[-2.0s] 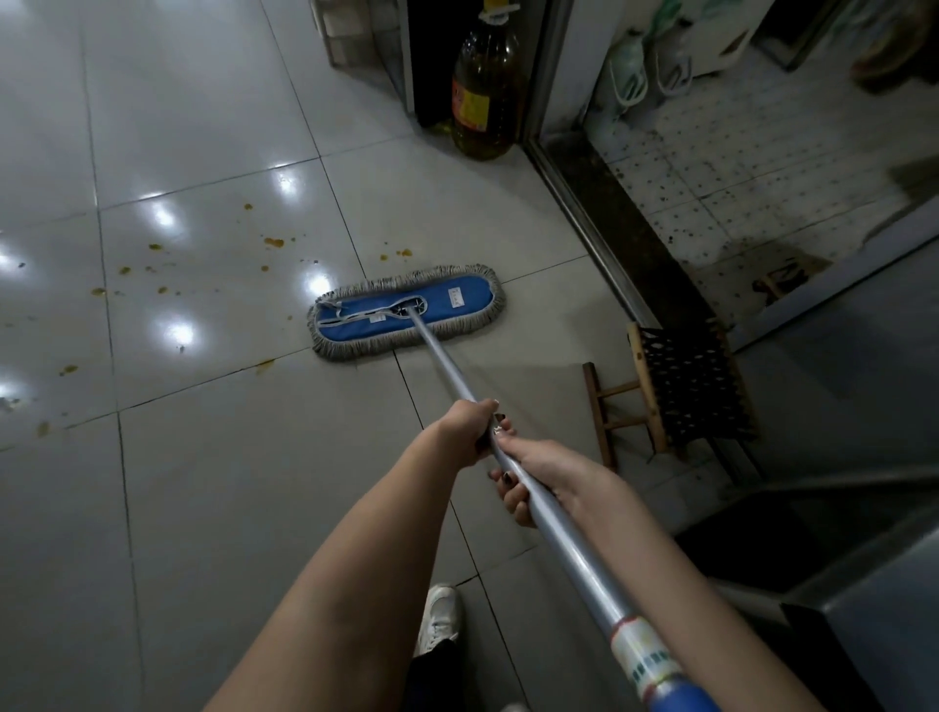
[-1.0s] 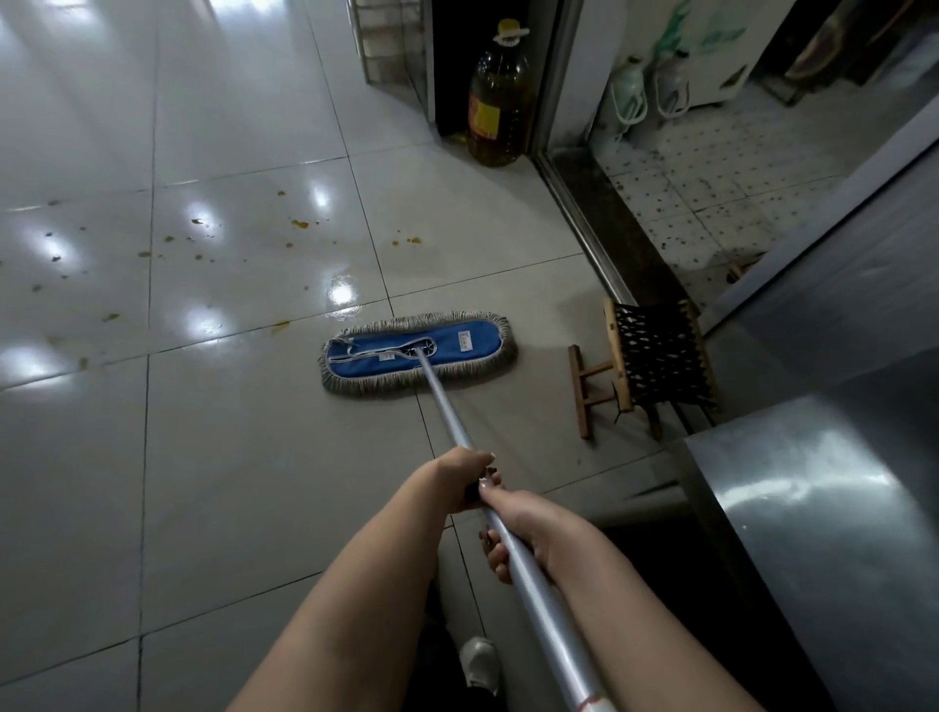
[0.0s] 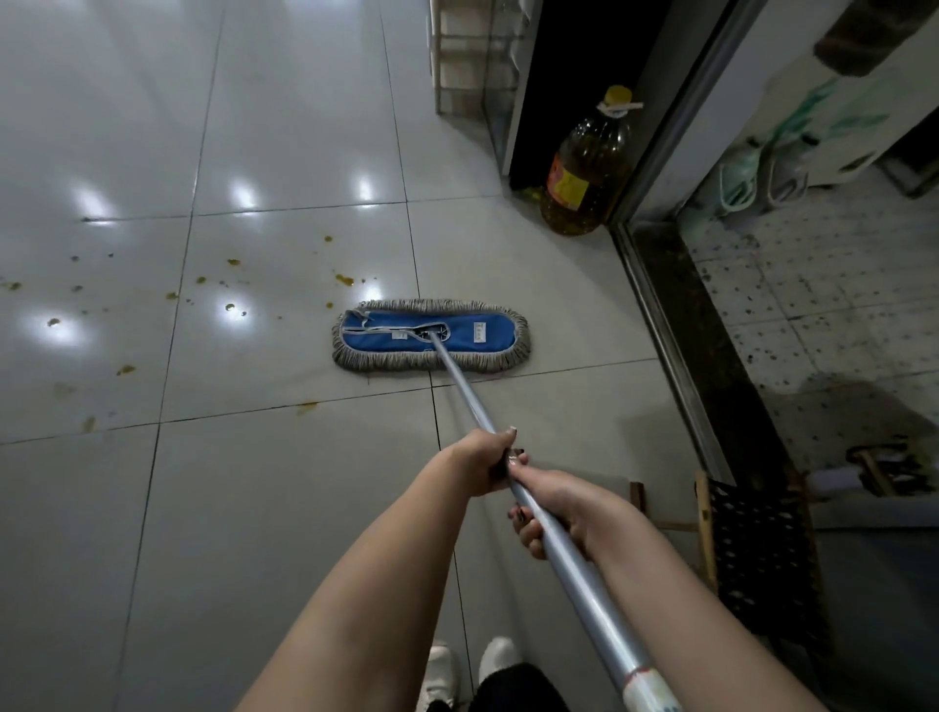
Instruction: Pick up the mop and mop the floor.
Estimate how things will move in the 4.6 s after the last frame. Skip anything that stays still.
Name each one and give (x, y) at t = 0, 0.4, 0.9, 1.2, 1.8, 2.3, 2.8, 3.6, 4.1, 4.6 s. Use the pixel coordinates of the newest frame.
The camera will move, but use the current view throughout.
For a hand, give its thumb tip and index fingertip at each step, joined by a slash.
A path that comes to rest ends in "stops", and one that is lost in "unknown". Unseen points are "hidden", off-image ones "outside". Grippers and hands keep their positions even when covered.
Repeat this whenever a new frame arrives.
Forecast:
blue flat mop with silver handle: (439, 344) (436, 224) (415, 129) (389, 80) (402, 48) (500, 62) (526, 60) (472, 7) (518, 33) (576, 56)
left hand: (517, 429)/(514, 445) (507, 299)/(509, 312) (483, 193)/(485, 200) (456, 142)/(458, 145) (468, 121)/(471, 114) (568, 121)/(579, 113) (584, 99)/(596, 95) (514, 44)/(520, 36) (550, 68)/(551, 77) (591, 84)/(589, 91)
right hand: (503, 457)/(514, 515) (501, 307)/(514, 341) (478, 187)/(493, 209) (450, 132)/(465, 145) (464, 93)/(478, 106) (585, 95)/(612, 102) (608, 67)/(632, 74) outside outside (684, 21)/outside

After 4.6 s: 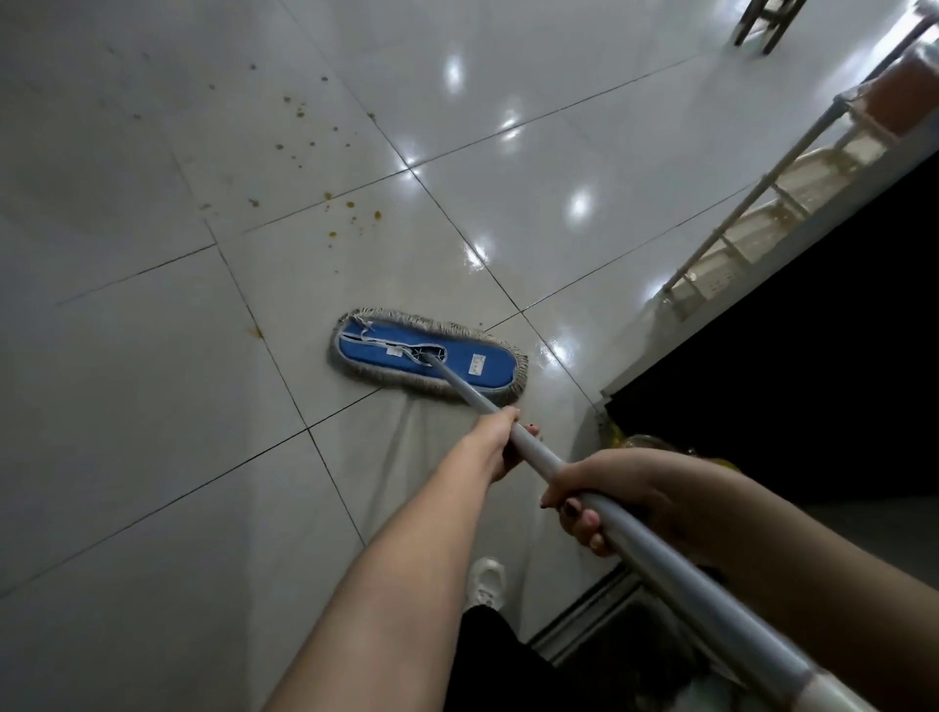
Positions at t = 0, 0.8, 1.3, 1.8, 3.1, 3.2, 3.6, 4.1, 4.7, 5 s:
blue flat mop with silver handle: (437, 363) (341, 531) (394, 539) (353, 503) (192, 228) (183, 209) (131, 155) (51, 68) (66, 64) (136, 97)
left hand: (523, 416)/(525, 419) (444, 547)/(452, 563) (491, 564)/(497, 576) (452, 536)/(464, 560) (298, 292)/(295, 295) (292, 276)/(287, 278) (241, 220)/(234, 219) (144, 134)/(136, 133) (180, 140)/(168, 133) (249, 172)/(243, 166)
right hand: (543, 507)/(573, 506) outside (516, 681)/outside (471, 630)/(499, 709) (263, 292)/(269, 323) (253, 270)/(258, 298) (191, 200)/(192, 222) (77, 103)/(69, 123) (123, 112)/(118, 116) (210, 146)/(212, 158)

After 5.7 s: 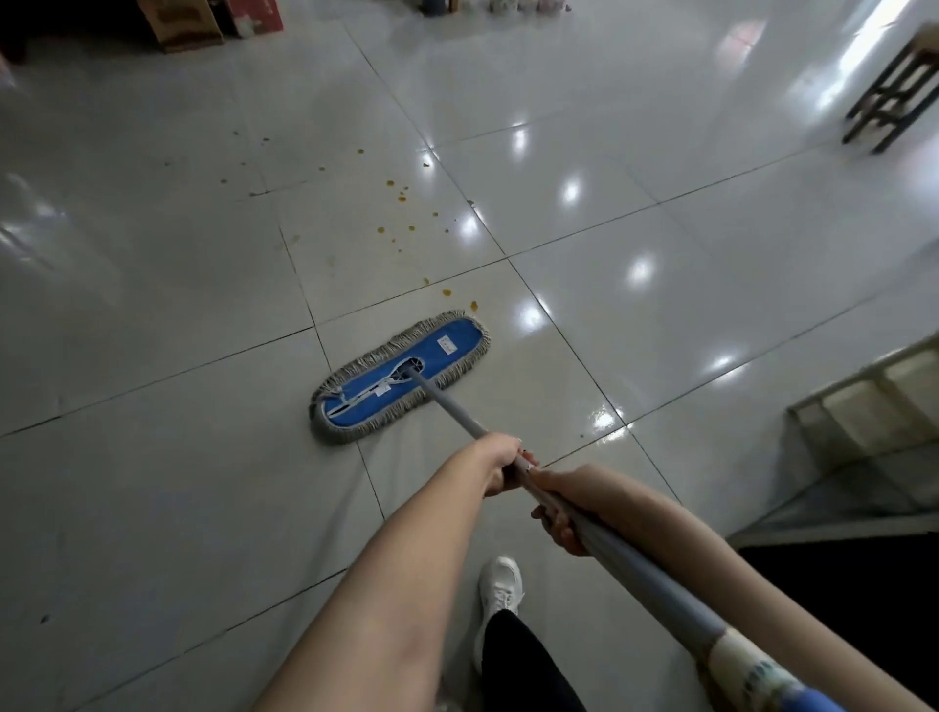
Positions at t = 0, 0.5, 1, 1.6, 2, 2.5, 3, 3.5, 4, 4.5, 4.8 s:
blue flat mop with silver handle: (418, 377) (415, 438) (399, 333) (404, 202) (375, 135) (363, 88) (381, 95) (447, 144) (464, 144) (440, 90) (428, 63)
left hand: (517, 444)/(524, 451) (498, 518)/(503, 529) (470, 423)/(470, 429) (462, 282)/(463, 281) (432, 208)/(430, 205) (410, 156)/(407, 153) (428, 169)/(424, 171) (496, 220)/(500, 220) (510, 216)/(506, 223) (488, 152)/(483, 163) (475, 122)/(470, 134)
right hand: (524, 464)/(540, 510) (494, 561)/(500, 627) (450, 439)/(452, 481) (453, 270)/(453, 285) (414, 189)/(415, 195) (391, 140)/(390, 136) (410, 147)/(412, 147) (490, 195)/(496, 202) (509, 192)/(516, 202) (484, 120)/(491, 123) (466, 88)/(473, 90)

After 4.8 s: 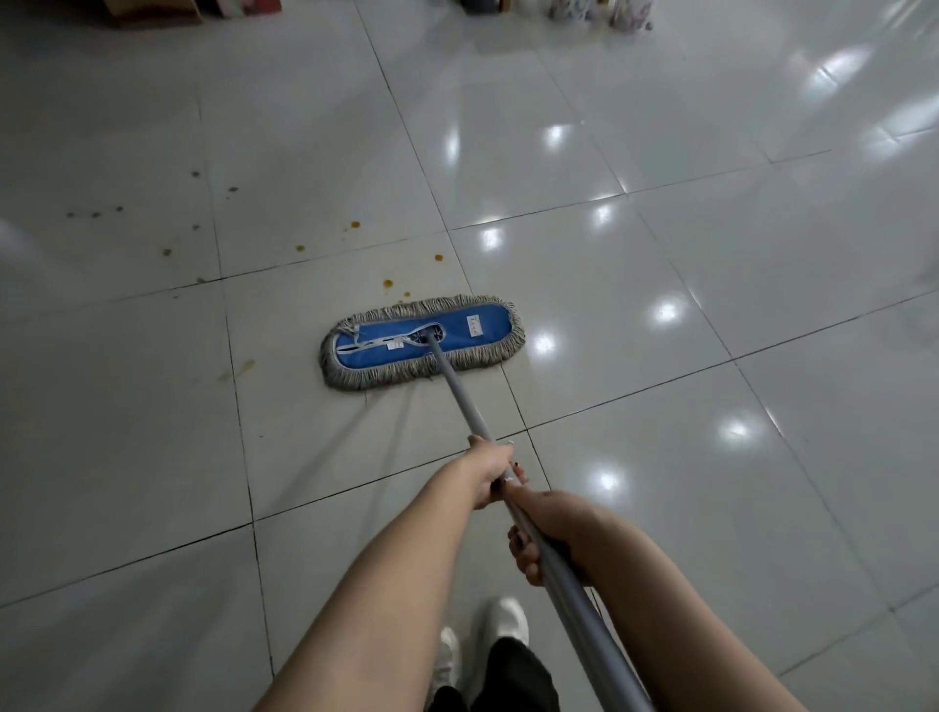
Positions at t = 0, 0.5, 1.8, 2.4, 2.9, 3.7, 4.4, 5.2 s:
blue flat mop with silver handle: (436, 346) (418, 212) (337, 38) (360, 119) (333, 209) (275, 503) (222, 696) (40, 434)
left hand: (508, 443)/(497, 443) (490, 298)/(482, 305) (395, 132)/(388, 138) (426, 214)/(423, 220) (414, 302)/(411, 309) (395, 566)/(395, 570) outside/(377, 708) (211, 492)/(210, 502)
right hand: (501, 481)/(514, 538) (484, 294)/(500, 319) (373, 94)/(377, 101) (410, 189)/(424, 201) (387, 304)/(406, 324) (365, 683)/outside outside (116, 559)/(121, 634)

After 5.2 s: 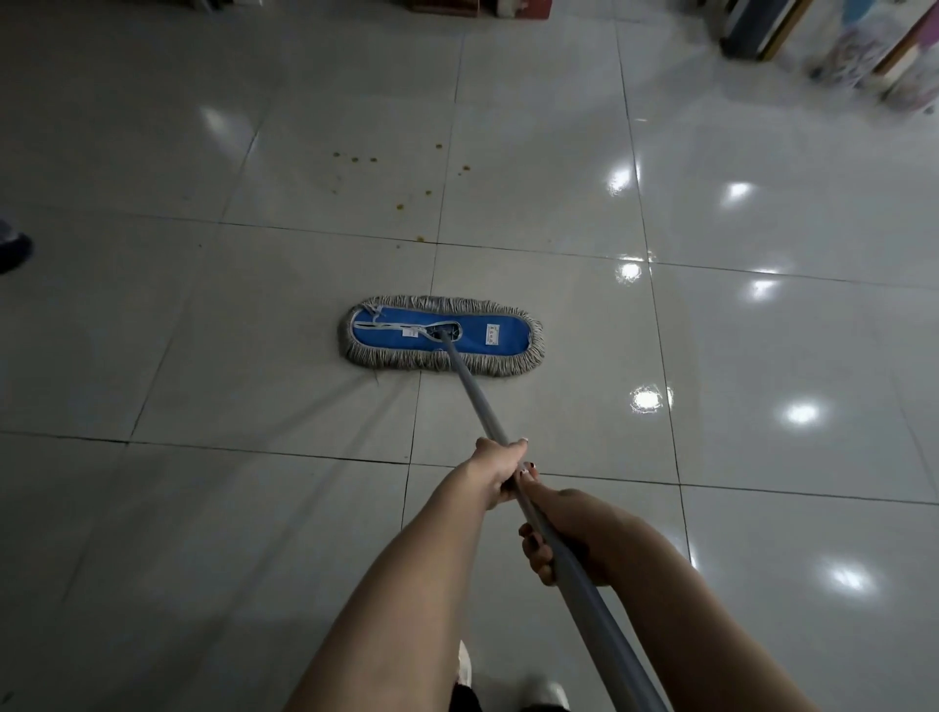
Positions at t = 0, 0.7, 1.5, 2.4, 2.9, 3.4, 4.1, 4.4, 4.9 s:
blue flat mop with silver handle: (448, 344) (417, 146) outside outside (365, 82) (381, 88) outside outside outside
left hand: (525, 438)/(512, 446) (480, 230)/(475, 240) (386, 76)/(382, 90) (379, 85)/(374, 93) (415, 183)/(407, 185) (428, 186)/(423, 197) (422, 69)/(417, 77) (411, 54)/(410, 54) (406, 73)/(405, 74)
right hand: (515, 471)/(530, 536) (469, 216)/(478, 240) (363, 38)/(362, 50) (351, 50)/(347, 54) (386, 155)/(379, 169) (402, 152)/(393, 173) (397, 26)/(393, 42) (386, 12)/(383, 22) (376, 36)/(376, 42)

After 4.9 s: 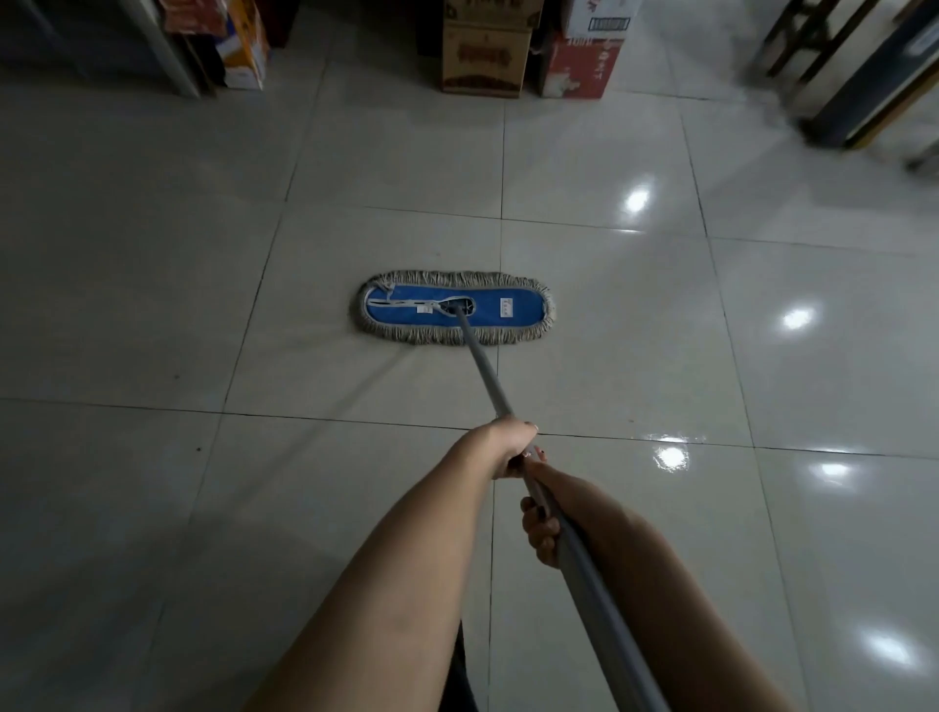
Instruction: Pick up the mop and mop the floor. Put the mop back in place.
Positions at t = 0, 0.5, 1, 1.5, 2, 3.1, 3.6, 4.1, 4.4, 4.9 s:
blue flat mop with silver handle: (464, 317) (506, 554) (493, 585) (437, 480) (476, 331) (365, 138) outside outside outside outside
left hand: (532, 426)/(535, 439) (595, 646)/(601, 673) (596, 667)/(599, 681) (569, 490)/(588, 497) (481, 310)/(505, 338) (365, 63)/(380, 103) outside outside outside outside
right hand: (515, 461)/(529, 511) outside outside (597, 527)/(594, 594) (482, 270)/(460, 311) outside outside outside unknown

